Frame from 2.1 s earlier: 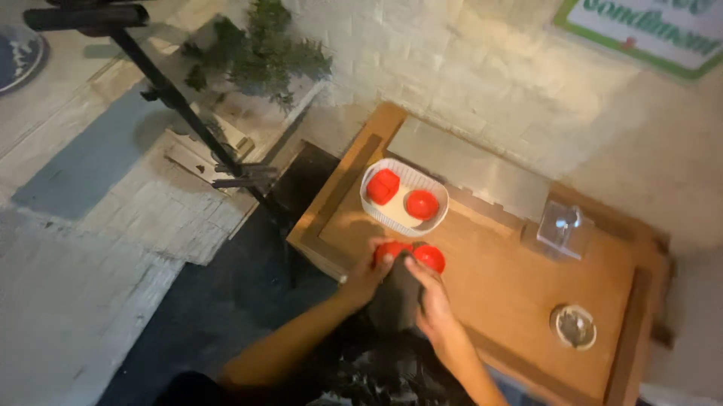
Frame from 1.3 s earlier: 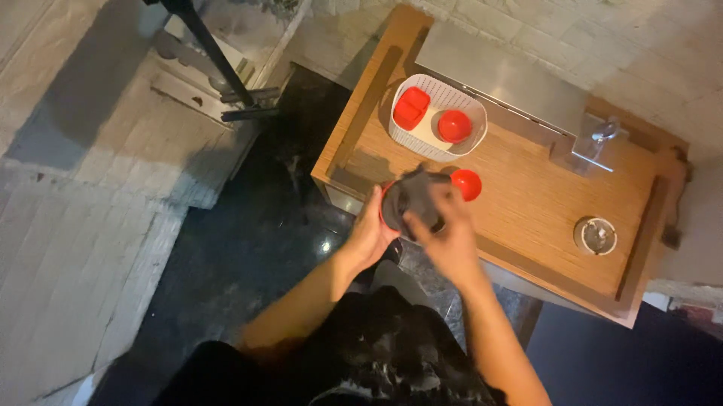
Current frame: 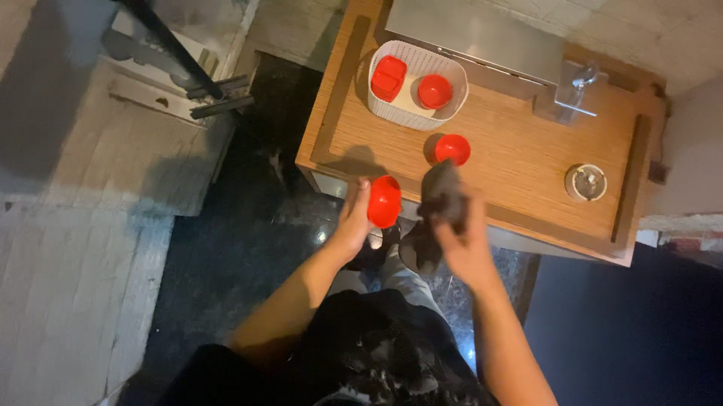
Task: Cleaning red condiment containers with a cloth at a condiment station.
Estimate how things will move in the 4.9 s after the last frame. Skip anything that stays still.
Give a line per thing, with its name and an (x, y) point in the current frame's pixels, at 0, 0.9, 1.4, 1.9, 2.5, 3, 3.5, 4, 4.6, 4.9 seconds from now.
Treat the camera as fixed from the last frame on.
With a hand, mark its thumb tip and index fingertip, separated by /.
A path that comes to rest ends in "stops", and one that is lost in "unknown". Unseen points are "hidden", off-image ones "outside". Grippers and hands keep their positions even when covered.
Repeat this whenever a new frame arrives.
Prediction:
dark grey cloth: (436, 212) (401, 217) (493, 201) (457, 192) (442, 174) (468, 127) (485, 149) (488, 143) (411, 175) (428, 210)
small red bowl: (384, 201) (405, 214) (414, 210) (423, 189) (433, 182) (443, 181) stops
small red bowl: (434, 91) (434, 91) (434, 91) (434, 91) (434, 91) (434, 91) (436, 107) (435, 91) (477, 146) (573, 163)
left hand: (360, 180)/(373, 173) (389, 184)/(410, 199) (401, 203)/(400, 188) (426, 215)/(410, 191) (430, 207)/(417, 176) (404, 128)/(393, 116) (396, 120)/(386, 103) (401, 104)/(389, 96) (399, 149)/(401, 140) (441, 183)/(430, 139)
right hand: (436, 218)/(447, 192) (411, 243)/(401, 229) (499, 205)/(531, 185) (468, 195)/(467, 179) (436, 180)/(443, 172) (465, 143)/(482, 114) (486, 158)/(500, 136) (490, 149)/(506, 124) (407, 185)/(408, 157) (452, 153)/(431, 150)

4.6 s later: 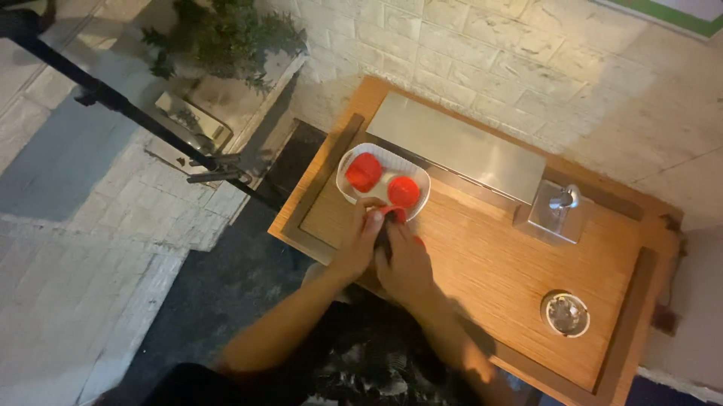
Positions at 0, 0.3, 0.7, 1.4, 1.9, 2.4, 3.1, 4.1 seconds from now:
dark grey cloth: (384, 237) (394, 272) (400, 240) (421, 253) (395, 246) (431, 255) (388, 208) (379, 215)
small red bowl: (391, 218) (385, 233) (393, 248) (400, 242) (394, 258) (406, 240) (349, 193) (298, 190)
left hand: (377, 213)/(384, 205) (400, 248)/(397, 208) (395, 207)/(418, 225) (399, 251)/(409, 227) (393, 212)/(422, 241) (403, 250)/(415, 212) (359, 208)/(365, 178) (368, 239)/(350, 198)
right hand: (379, 245)/(383, 220) (421, 224)/(405, 218) (411, 253)/(394, 234) (421, 225)/(412, 222) (410, 254)/(397, 240) (449, 239)/(436, 227) (381, 224)/(384, 199) (400, 206)/(379, 196)

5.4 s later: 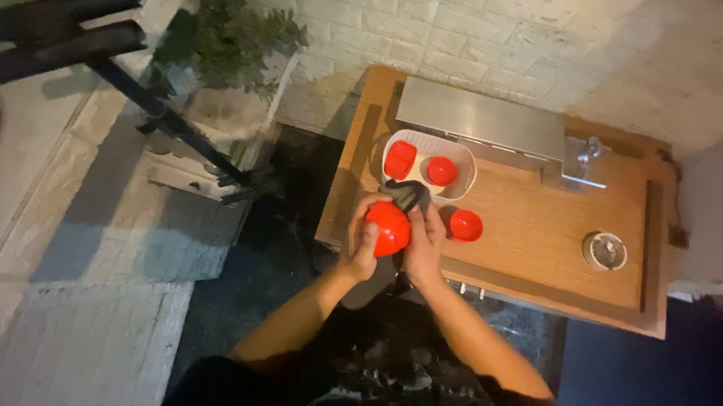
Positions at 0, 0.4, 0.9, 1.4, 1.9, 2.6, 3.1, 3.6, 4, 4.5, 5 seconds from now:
dark grey cloth: (407, 201) (417, 234) (425, 244) (484, 240) (521, 244) (486, 254) (499, 245) (490, 236) (508, 234) (506, 248) (486, 229)
small red bowl: (386, 228) (396, 241) (423, 250) (450, 259) (495, 249) (457, 248) (462, 218) (468, 218) (494, 211) (494, 213) (463, 258)
left hand: (372, 225)/(386, 201) (401, 235)/(398, 216) (401, 225)/(418, 216) (454, 234)/(465, 219) (495, 240)/(498, 222) (435, 223)/(452, 209) (476, 220)/(443, 209) (481, 224)/(455, 198) (517, 226)/(489, 198) (526, 222)/(496, 190) (476, 242)/(480, 216)
right hand: (413, 210)/(405, 198) (422, 238)/(417, 234) (416, 266)/(420, 248) (477, 257)/(479, 239) (525, 243)/(520, 229) (498, 241)/(490, 221) (501, 249)/(494, 232) (488, 258)/(485, 246) (524, 230)/(512, 217) (506, 243)/(517, 226) (486, 233)/(482, 221)

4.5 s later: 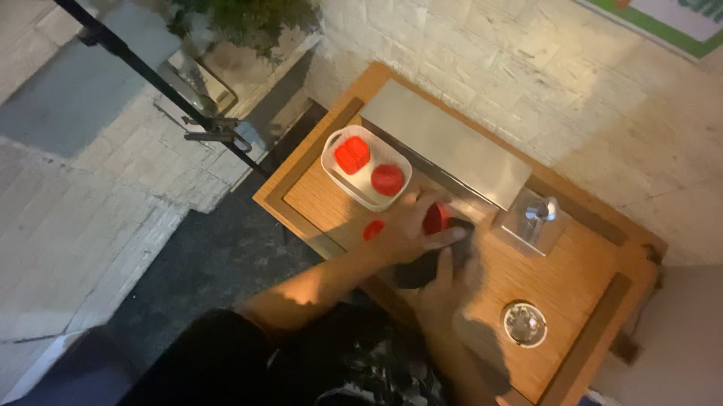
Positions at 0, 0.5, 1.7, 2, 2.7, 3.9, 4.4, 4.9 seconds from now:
dark grey cloth: (438, 257) (422, 231) (402, 196) (395, 183) (402, 210) (403, 184) (408, 204) (460, 249)
small red bowl: (436, 219) (396, 255) (383, 175) (385, 186) (391, 177) (385, 175) (392, 184) (450, 224)
left hand: (461, 235)/(446, 198) (411, 242)/(427, 221) (385, 170)/(406, 145) (389, 175)/(414, 153) (371, 169)/(395, 140) (372, 177)/(399, 168) (366, 181)/(408, 171) (436, 237)/(448, 204)
right hand: (440, 252)/(456, 239) (420, 235)/(421, 222) (399, 203)/(422, 182) (405, 199)/(406, 171) (421, 201)/(428, 177) (402, 218)/(395, 187) (410, 230)/(414, 196) (467, 237)/(484, 224)

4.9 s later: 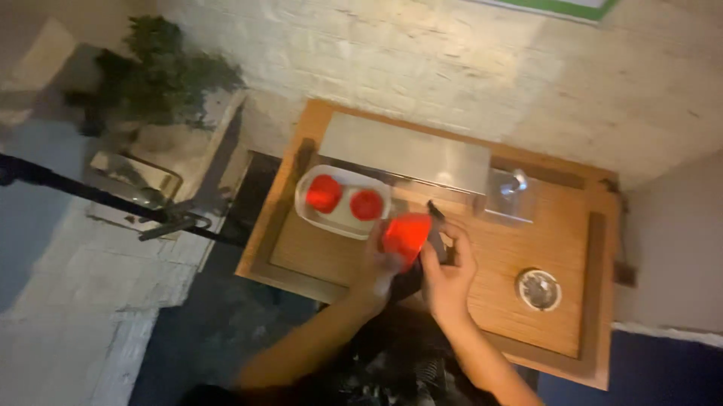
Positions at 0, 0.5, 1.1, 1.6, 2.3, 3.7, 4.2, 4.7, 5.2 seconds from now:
dark grey cloth: (424, 257) (430, 304) (454, 282) (441, 280) (433, 299) (422, 268) (437, 268) (426, 285) (431, 282)
small red bowl: (406, 238) (424, 272) (437, 284) (446, 292) (419, 290) (402, 264) (416, 273) (413, 267) (389, 272)
left hand: (396, 256)/(400, 219) (418, 295)/(413, 255) (406, 262)/(421, 261) (424, 308)/(423, 261) (415, 314)/(413, 284) (412, 279)/(413, 230) (411, 241)/(430, 244) (413, 276)/(418, 250) (387, 293)/(384, 263)
right hand: (427, 244)/(438, 227) (435, 260)/(424, 248) (420, 289)/(422, 271) (443, 266)/(437, 260) (433, 274)/(424, 262) (417, 267)/(403, 256) (432, 272)/(419, 257) (431, 265)/(422, 256) (427, 281)/(420, 268)

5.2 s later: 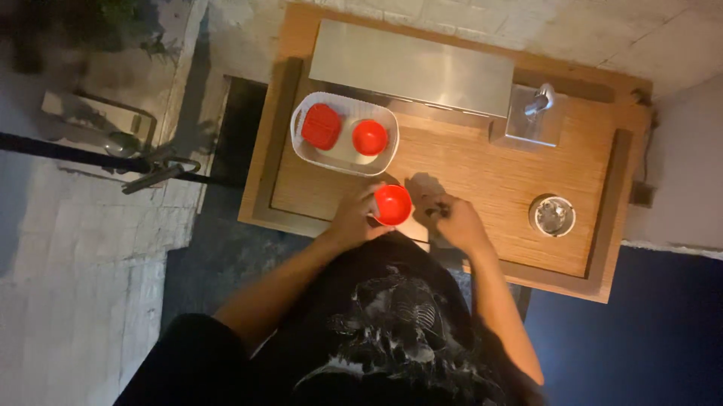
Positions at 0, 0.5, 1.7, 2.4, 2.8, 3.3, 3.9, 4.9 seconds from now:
dark grey cloth: (438, 217) (418, 211) (427, 170) (435, 193) (444, 222) (526, 200) (462, 215) hidden
small red bowl: (369, 136) (369, 136) (385, 159) (435, 175) (514, 177) (536, 198) (627, 156) (325, 252)
left hand: (392, 230)/(386, 199) (388, 231)/(380, 190) (370, 150)/(363, 146) (418, 180)/(420, 162) (456, 203)/(456, 167) (457, 179)/(463, 209) (450, 217)/(454, 186) (330, 265)/(377, 184)
right hand: (433, 215)/(426, 202) (412, 215)/(412, 196) (425, 178)/(424, 156) (431, 181)/(445, 171) (457, 205)/(452, 191) (490, 216)/(476, 198) (461, 203)/(448, 188) unknown

